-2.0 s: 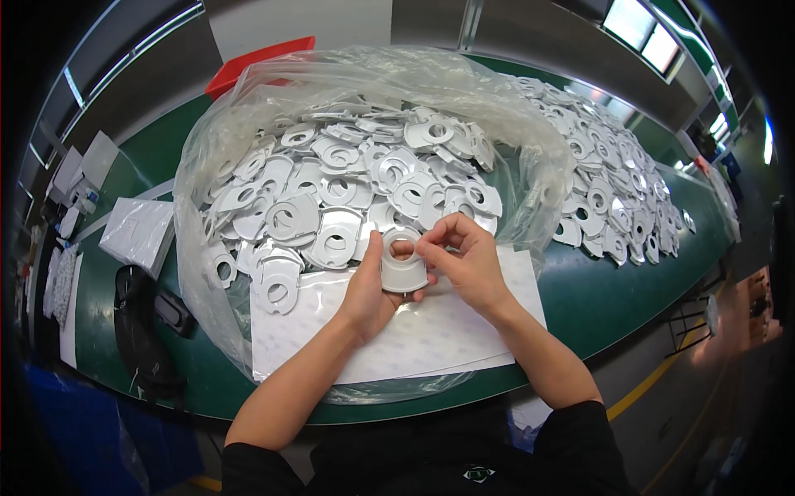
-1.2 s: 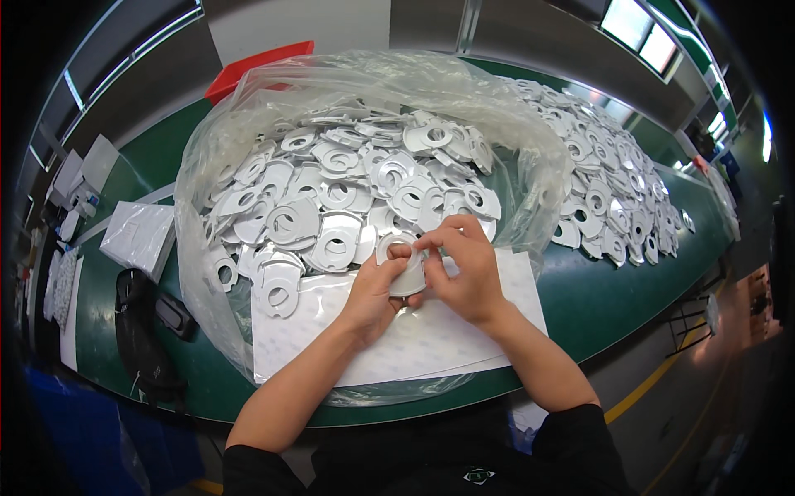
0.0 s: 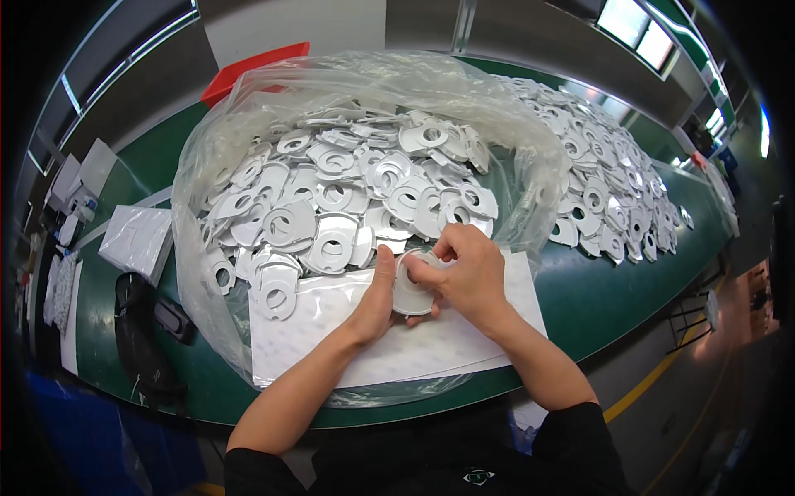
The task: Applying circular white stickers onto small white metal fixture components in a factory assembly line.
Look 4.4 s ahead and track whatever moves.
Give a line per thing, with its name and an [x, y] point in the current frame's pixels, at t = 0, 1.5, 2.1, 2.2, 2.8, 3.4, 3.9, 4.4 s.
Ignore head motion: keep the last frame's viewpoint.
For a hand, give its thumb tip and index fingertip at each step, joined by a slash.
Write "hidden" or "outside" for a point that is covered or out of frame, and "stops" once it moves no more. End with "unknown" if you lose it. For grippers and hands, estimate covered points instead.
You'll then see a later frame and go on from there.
white plate with round hole: [276, 290] [276, 290] [285, 264] [281, 260] [350, 269] [368, 261] [381, 269] [383, 270]
left hand: [375, 240]/[435, 279] [267, 224]/[255, 206] [293, 297]/[278, 266] [289, 292]/[273, 272] [329, 231]/[354, 248] [333, 241]/[373, 238] [347, 243]/[397, 252] [348, 243]/[392, 256]
right hand: [411, 263]/[445, 261] [549, 170]/[544, 160] [425, 332]/[416, 292] [429, 327]/[422, 292] [415, 304]/[417, 280] [430, 309]/[431, 302] [403, 252]/[414, 243] [401, 253]/[413, 246]

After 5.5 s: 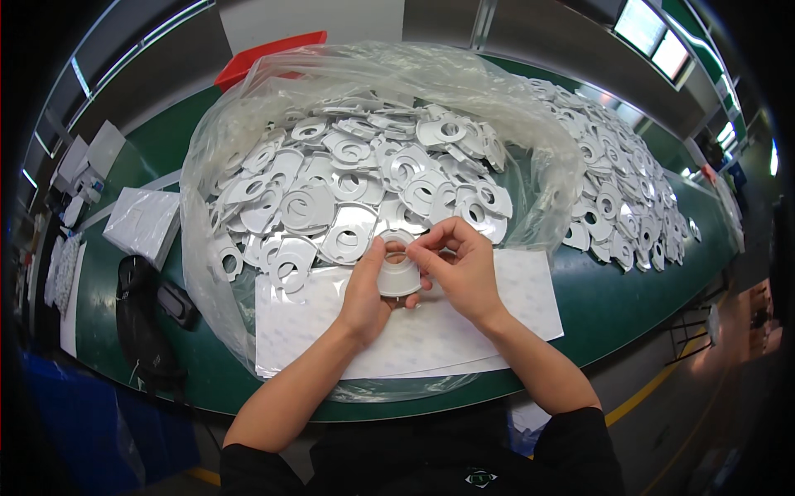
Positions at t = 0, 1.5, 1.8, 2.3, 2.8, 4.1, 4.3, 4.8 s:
white plate with round hole: [397, 264] [415, 282] [406, 275] [498, 188] hidden hidden hidden hidden
white plate with round hole: [348, 234] [348, 234] [348, 234] [348, 234] [350, 223] [394, 260] stops
translucent ring sticker: hidden hidden hidden hidden hidden [417, 241] [399, 246] [397, 246]
left hand: [371, 236]/[411, 249] [382, 243]/[427, 245] [365, 229]/[422, 239] [408, 257]/[405, 228] [357, 246]/[345, 240] [359, 229]/[410, 234] [363, 230]/[420, 246] [363, 231]/[417, 248]
right hand: [414, 250]/[424, 246] [412, 262]/[447, 265] [419, 270]/[437, 263] [537, 189]/[527, 192] [482, 221]/[482, 199] [439, 246]/[449, 236] [422, 245]/[431, 238] [417, 250]/[426, 241]

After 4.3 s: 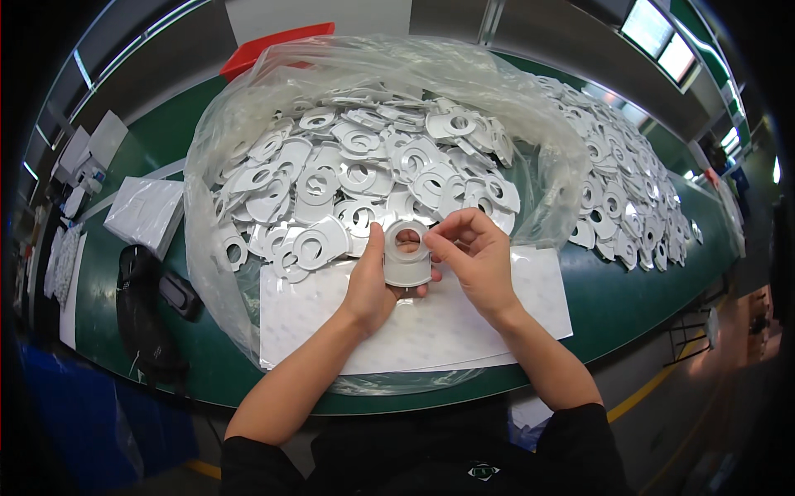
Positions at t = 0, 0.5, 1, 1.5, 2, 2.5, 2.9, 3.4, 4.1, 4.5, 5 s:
white plate with round hole: [406, 254] [405, 254] [404, 254] [405, 256] [407, 256] [419, 266] [421, 275] [417, 274] [423, 269] hidden hidden
white plate with round hole: [320, 244] [320, 244] [320, 244] [320, 244] [320, 244] [320, 244] [320, 244] [320, 244] [320, 244] [324, 237] [304, 199]
left hand: [371, 222]/[428, 238] [371, 222]/[425, 240] [370, 220]/[423, 241] [407, 242]/[419, 242] [409, 245]/[418, 236] [424, 257]/[429, 229] [391, 232]/[428, 229] [379, 222]/[427, 232] [400, 231]/[426, 226] [332, 251]/[308, 225] [302, 202]/[303, 189]
right hand: [431, 238]/[440, 230] [426, 242]/[434, 234] [425, 243]/[433, 236] [424, 246]/[431, 240] [441, 248]/[437, 231] [437, 242]/[436, 243] [422, 254]/[456, 258] [433, 270]/[452, 260] [449, 237]/[452, 244] [591, 174]/[587, 162] [417, 355]/[409, 331]

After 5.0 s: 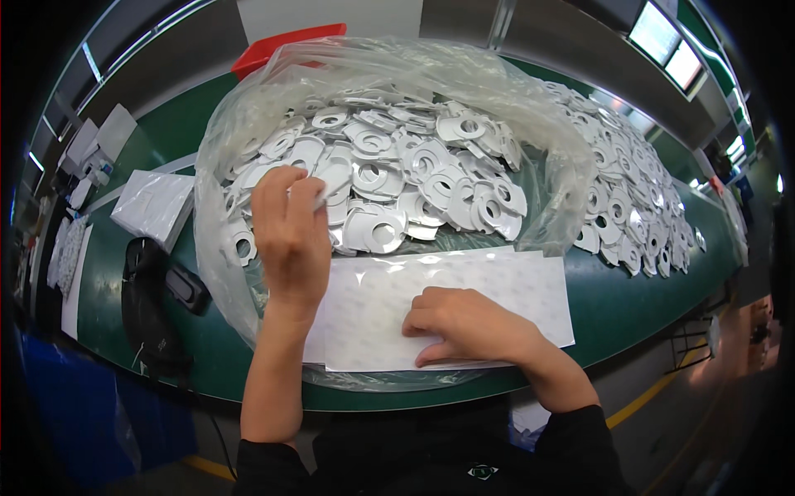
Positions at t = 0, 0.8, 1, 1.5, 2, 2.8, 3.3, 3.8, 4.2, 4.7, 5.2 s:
white plate with round hole: [317, 196] [417, 256] [421, 262] stops
translucent ring sticker: hidden hidden hidden [479, 211] [423, 248] stops
left hand: [314, 199]/[317, 186] [376, 224]/[426, 240] [381, 227]/[436, 242] [380, 230]/[440, 246] [389, 232]/[440, 252] [389, 231]/[437, 251] unknown
right hand: [423, 353]/[416, 330] [446, 367]/[450, 355] [543, 350]/[539, 334] [503, 212]/[493, 222] [443, 249]/[442, 255] [440, 249]/[440, 252] [440, 249]/[440, 252] [439, 248]/[441, 252] [439, 248]/[439, 251] [438, 250]/[440, 255] [447, 248]/[443, 243]

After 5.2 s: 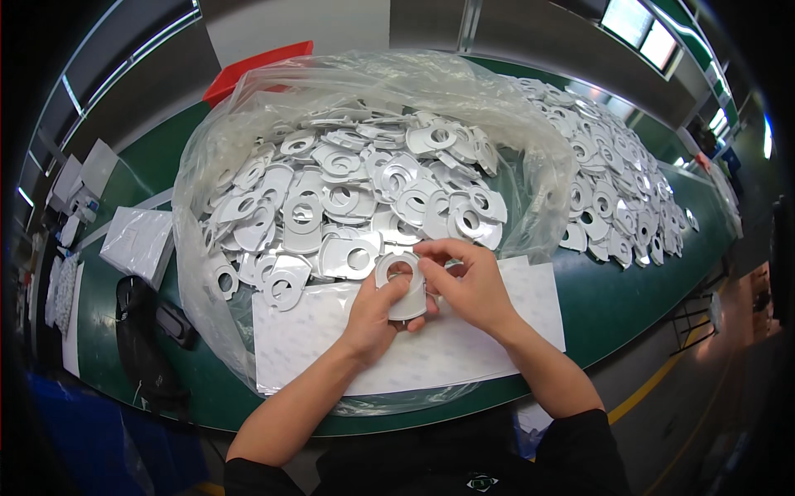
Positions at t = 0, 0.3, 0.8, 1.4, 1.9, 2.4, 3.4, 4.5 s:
white plate with round hole: [401, 286] [409, 293] [417, 300] [410, 302] [554, 143] hidden hidden hidden
white plate with round hole: [349, 255] [349, 255] [349, 255] [349, 255] [349, 255] [367, 252] [370, 262] [372, 262]
glossy white sticker sheet: [435, 339] [435, 339] [435, 339] [435, 339] [435, 339] [435, 339] [450, 333] [449, 333]
left hand: [405, 276]/[416, 270] [416, 285]/[421, 272] [379, 260]/[424, 256] [371, 249]/[431, 261] [362, 241]/[360, 210] [370, 281]/[364, 232] [328, 243]/[374, 235] [330, 242]/[377, 238]
right hand: [425, 266]/[421, 261] [427, 268]/[425, 267] [409, 286]/[446, 279] [427, 271]/[440, 276] [575, 179]/[558, 173] [422, 291]/[420, 274] [422, 325]/[424, 296] [420, 320]/[424, 289]

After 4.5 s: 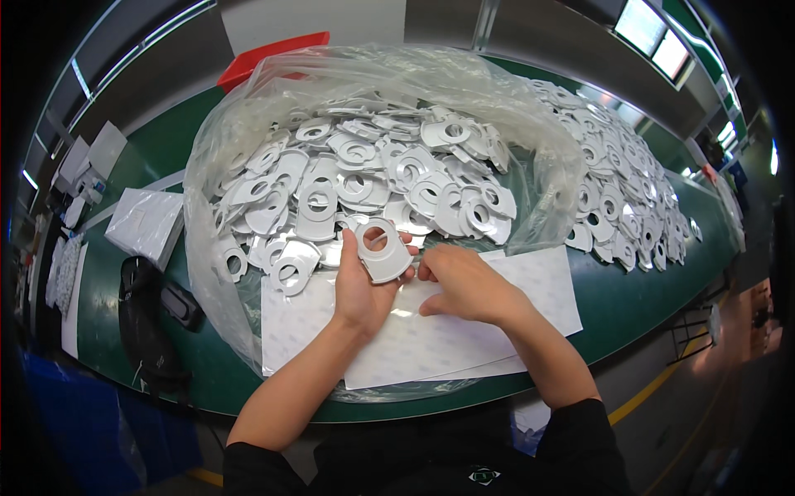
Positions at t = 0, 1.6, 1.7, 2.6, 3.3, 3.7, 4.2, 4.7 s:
white plate with round hole: [383, 250] [399, 263] [400, 262] [400, 263] [411, 271] [414, 277] [408, 275] [545, 135]
left hand: [342, 229]/[388, 227] [361, 232]/[419, 250] [361, 232]/[419, 251] [400, 243]/[413, 254] [416, 263]/[419, 240] [374, 238]/[426, 241] [363, 227]/[422, 239] [382, 228]/[378, 205]

